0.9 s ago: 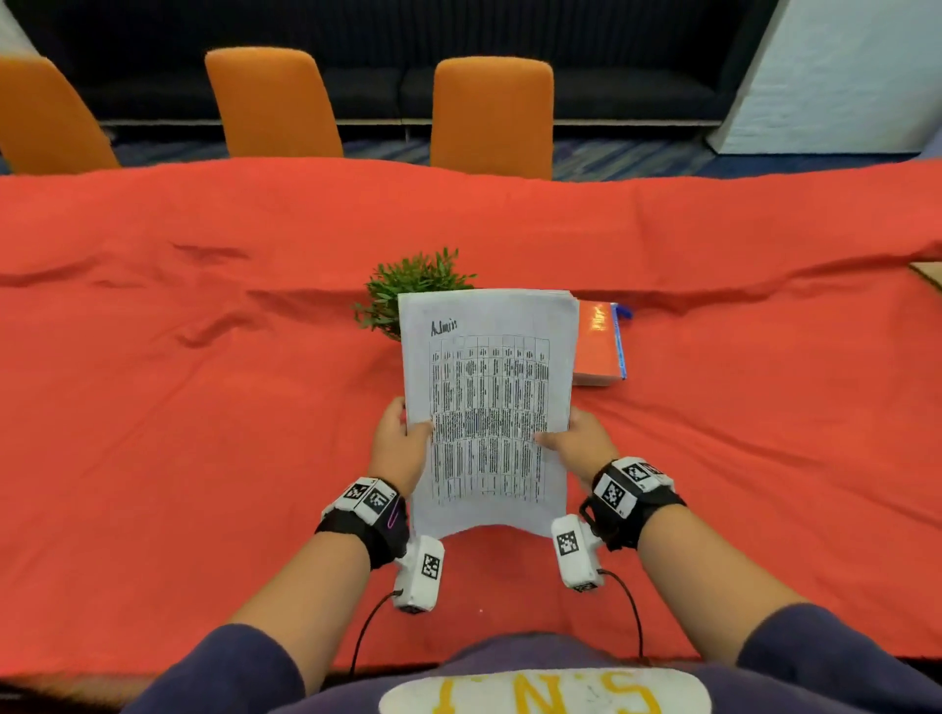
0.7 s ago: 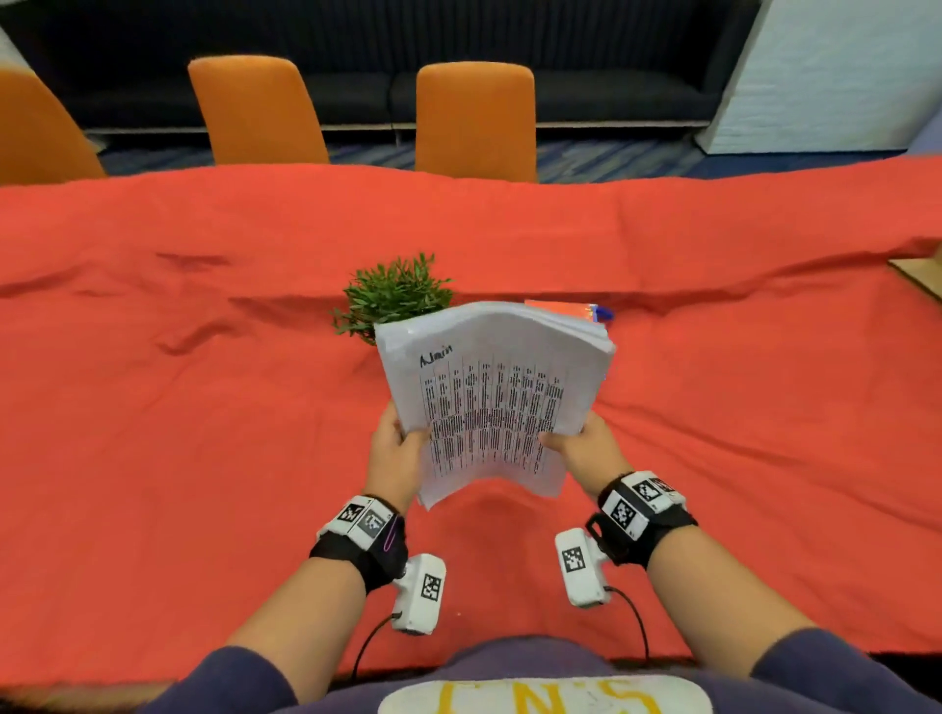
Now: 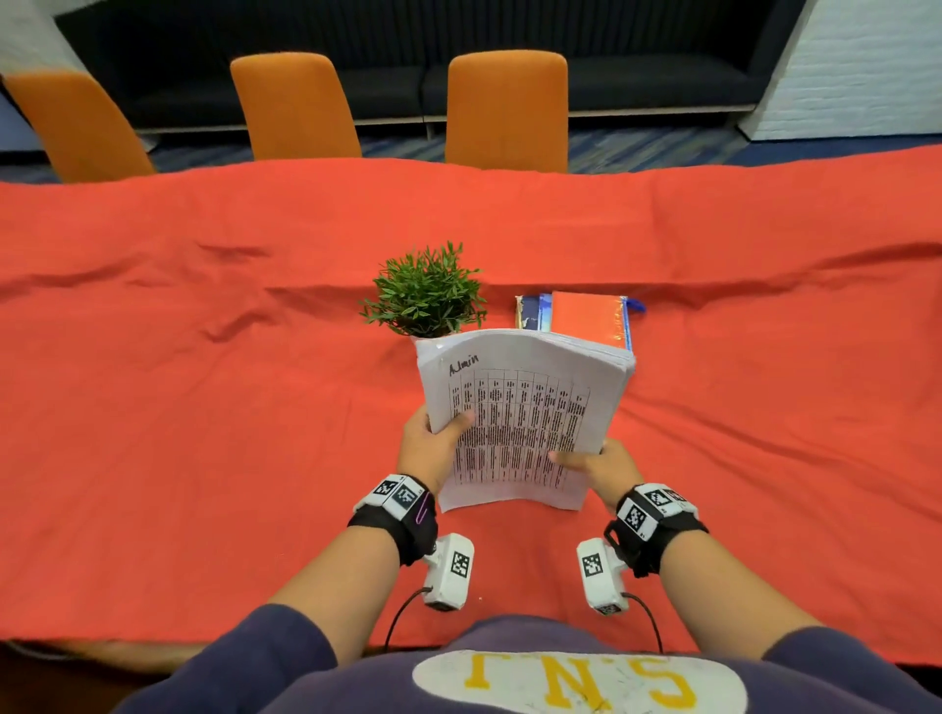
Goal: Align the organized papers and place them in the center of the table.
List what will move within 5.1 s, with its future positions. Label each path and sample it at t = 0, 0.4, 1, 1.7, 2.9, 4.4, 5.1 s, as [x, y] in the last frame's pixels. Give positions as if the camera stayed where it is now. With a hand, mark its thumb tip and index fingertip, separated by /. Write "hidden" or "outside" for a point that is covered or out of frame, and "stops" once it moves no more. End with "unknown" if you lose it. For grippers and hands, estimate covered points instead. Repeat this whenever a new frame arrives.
stack of printed white papers: [521, 421] [487, 329] [535, 392] [519, 460] [524, 467] [509, 338] [509, 433]
left hand: [471, 413]/[468, 396] [449, 359]/[434, 352] [415, 405]/[409, 386] [422, 458]/[418, 438] [446, 462]/[437, 448] [410, 395]/[412, 381] [406, 437]/[409, 425]
right hand: [548, 458]/[550, 435] [595, 424]/[596, 413] [620, 418]/[613, 393] [596, 465]/[599, 442] [600, 492]/[599, 459] [580, 362]/[577, 345] [593, 458]/[591, 429]

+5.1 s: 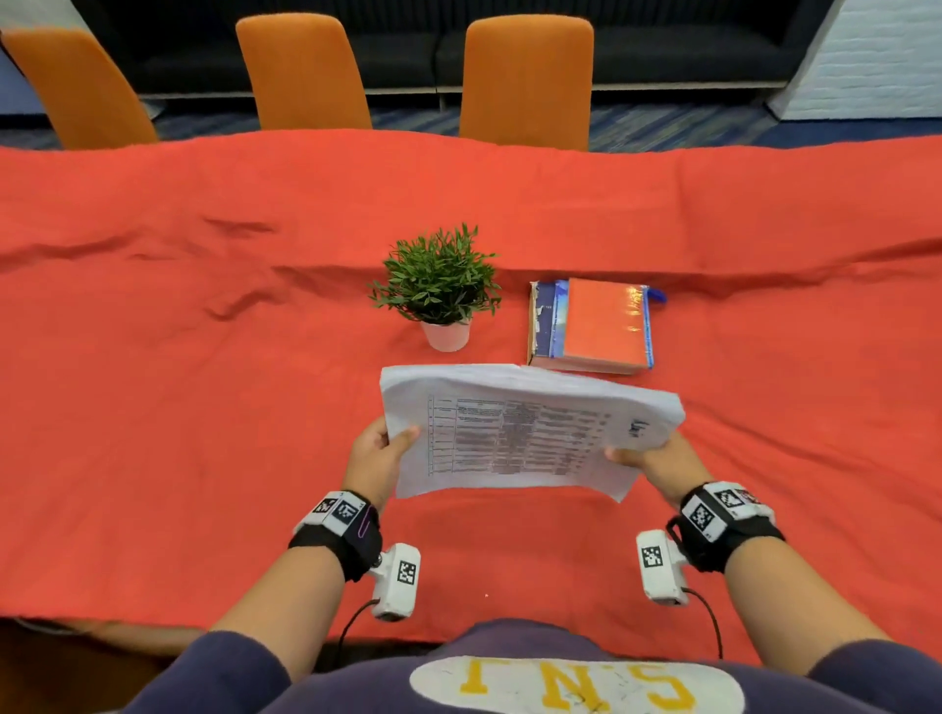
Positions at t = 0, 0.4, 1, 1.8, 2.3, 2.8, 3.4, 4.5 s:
stack of printed white papers: [523, 430] [521, 448] [526, 451] [528, 451] [527, 364] [577, 395] [551, 431] [546, 437]
left hand: [414, 430]/[418, 418] [422, 446]/[419, 427] [428, 451]/[425, 434] [446, 448]/[439, 434] [448, 405]/[439, 393] [474, 421]/[472, 399] [478, 429]/[480, 408] [459, 447]/[469, 425]
right hand: [609, 458]/[608, 428] [605, 476]/[604, 447] [609, 480]/[605, 447] [599, 483]/[598, 456] [602, 411]/[598, 407] [613, 403]/[609, 378] [579, 444]/[587, 414] [589, 476]/[578, 459]

